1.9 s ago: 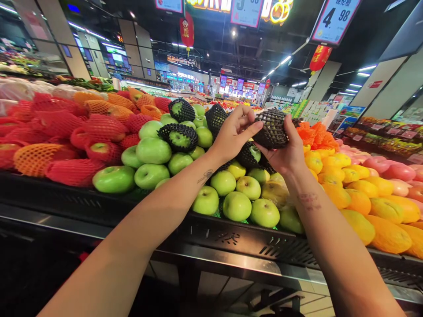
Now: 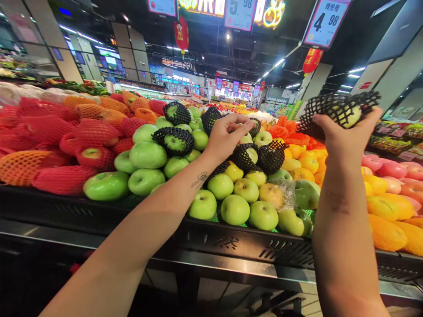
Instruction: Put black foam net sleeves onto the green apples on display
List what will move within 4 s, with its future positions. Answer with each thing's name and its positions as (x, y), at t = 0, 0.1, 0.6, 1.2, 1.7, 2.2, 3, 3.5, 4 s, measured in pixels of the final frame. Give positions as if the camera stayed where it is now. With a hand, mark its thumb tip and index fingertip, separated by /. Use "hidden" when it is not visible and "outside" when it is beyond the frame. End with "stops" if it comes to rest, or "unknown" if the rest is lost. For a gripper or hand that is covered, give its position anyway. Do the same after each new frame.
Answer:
green apple: (346, 114) (345, 120) (292, 153) (292, 157) hidden hidden hidden hidden hidden
black foam net sleeve: (336, 114) (339, 120) (294, 151) (302, 156) (302, 156) (302, 156) (302, 156) hidden hidden
black foam net sleeve: hidden hidden hidden (234, 126) (248, 121) (245, 128) (252, 132) (260, 141) (277, 131)
left hand: (254, 123)/(251, 127) (251, 122)/(250, 127) (248, 122)/(247, 128) (234, 138)/(230, 129) (240, 109)/(237, 108) (233, 105)/(228, 111) (247, 134)/(252, 129) (249, 119)/(245, 104) (253, 141)/(252, 131)
right hand: (313, 118)/(351, 101) (313, 128)/(357, 108) (283, 160)/(293, 147) (287, 147)/(308, 111) (265, 129)/(265, 116) (252, 137)/(261, 136) (266, 136)/(264, 133) (258, 137)/(263, 150) (304, 113)/(278, 130)

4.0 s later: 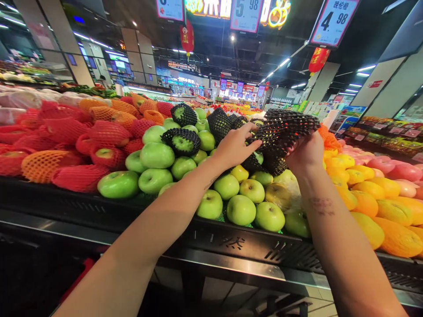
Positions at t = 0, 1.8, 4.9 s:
black foam net sleeve: (284, 132) (302, 116) hidden
green apple: (226, 186) (226, 186) (246, 125)
left hand: (259, 142)/(259, 132) (224, 139)/(229, 140) (247, 141)/(248, 105)
right hand: (312, 114)/(285, 131) (268, 138)/(268, 134) unknown

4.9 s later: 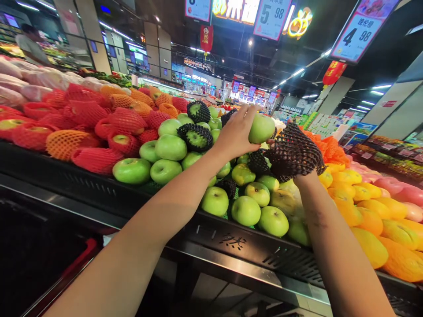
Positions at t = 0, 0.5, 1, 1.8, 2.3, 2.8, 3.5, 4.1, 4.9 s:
black foam net sleeve: hidden hidden (286, 155) (280, 129) (288, 150) (285, 139) (275, 148) (271, 142) (282, 139)
green apple: (262, 129) (272, 145) (270, 147) (261, 131) (268, 152) (272, 139) (268, 147) (268, 145) (281, 141)
left hand: (260, 144)/(267, 110) (267, 158)/(300, 134) (286, 156)/(279, 137) (260, 114)/(255, 118) (279, 135)/(278, 131) (264, 118)/(268, 131) (275, 123)/(267, 134) (266, 119)/(258, 134) (272, 162)/(284, 118)

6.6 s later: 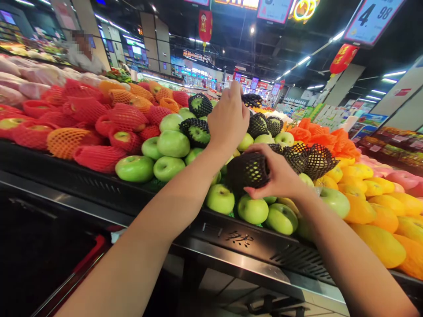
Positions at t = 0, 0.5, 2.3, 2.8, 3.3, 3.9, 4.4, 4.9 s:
black foam net sleeve: (248, 172) (233, 173) (239, 173) stops
green apple: (248, 172) (231, 172) (240, 171) stops
black foam net sleeve: (251, 100) (261, 110) (279, 142) (295, 138) (300, 139) (284, 189) (259, 202) (320, 148)
green apple: (253, 209) (253, 209) (253, 209) (253, 209) (253, 209) (253, 209) (248, 210) (285, 143)
left hand: (248, 104)/(248, 89) (250, 114)/(260, 95) (280, 150)/(273, 148) (281, 164)/(272, 161) (283, 172)/(270, 167) (260, 111)/(255, 129) (262, 111)/(255, 131) (264, 109)/(263, 121)
right hand: (246, 188)/(245, 155) (233, 189)/(230, 162) (270, 151)/(276, 153) (304, 124)/(294, 130) (304, 133)/(283, 121) (279, 209)/(272, 194) (269, 209)/(272, 211) (286, 154)/(276, 140)

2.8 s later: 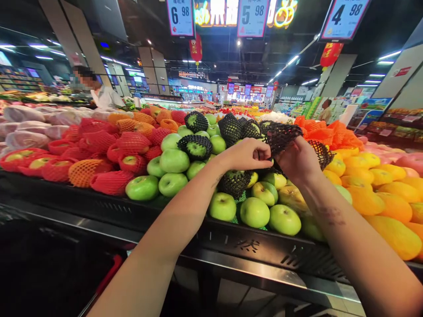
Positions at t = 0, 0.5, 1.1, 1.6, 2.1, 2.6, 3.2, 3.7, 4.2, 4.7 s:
black foam net sleeve: (281, 141) (285, 142) (277, 190) (258, 206) (301, 148) (289, 150) (277, 153) (275, 133) (280, 132) (289, 141)
green apple: (254, 212) (254, 212) (254, 212) (250, 214) (271, 147) (269, 144) (260, 148) (250, 131) (268, 132) (285, 142)
left hand: (273, 166)/(265, 164) (275, 174)/(263, 171) (246, 121)/(244, 137) (248, 121)/(245, 139) (248, 119)/(250, 129) (269, 162)/(280, 131) (269, 165)/(270, 147) (260, 133)/(252, 131) (265, 132)/(260, 126) (271, 147)/(276, 131)
right hand: (286, 128)/(279, 134) (286, 136)/(267, 128) (275, 211)/(267, 196) (269, 211)/(270, 213) (271, 158)/(263, 146) (276, 137)/(270, 135) (260, 145)/(260, 146) (276, 138)/(271, 133) (291, 124)/(283, 129) (281, 130)/(278, 130)

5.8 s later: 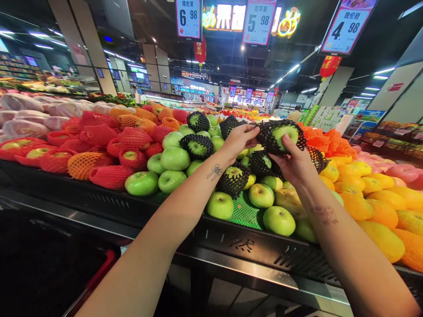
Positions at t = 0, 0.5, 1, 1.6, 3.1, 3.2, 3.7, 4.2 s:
black foam net sleeve: (281, 137) (280, 141) (272, 143) (258, 195) (249, 211) stops
green apple: (284, 137) (281, 140) (272, 143) (258, 193) (249, 209) stops
left hand: (263, 128)/(258, 132) (269, 159)/(277, 128) (267, 158)/(268, 130) (236, 125)/(243, 120) (236, 122)/(243, 124) (236, 122)/(243, 125) (236, 122)/(243, 124) (252, 140)/(257, 139)
right hand: (281, 135)/(281, 132) (285, 130)/(275, 134) (281, 136)/(271, 129) (261, 215)/(243, 182) (256, 222)/(244, 201) (252, 219)/(245, 200) (262, 188)/(260, 186) (278, 154)/(280, 144)

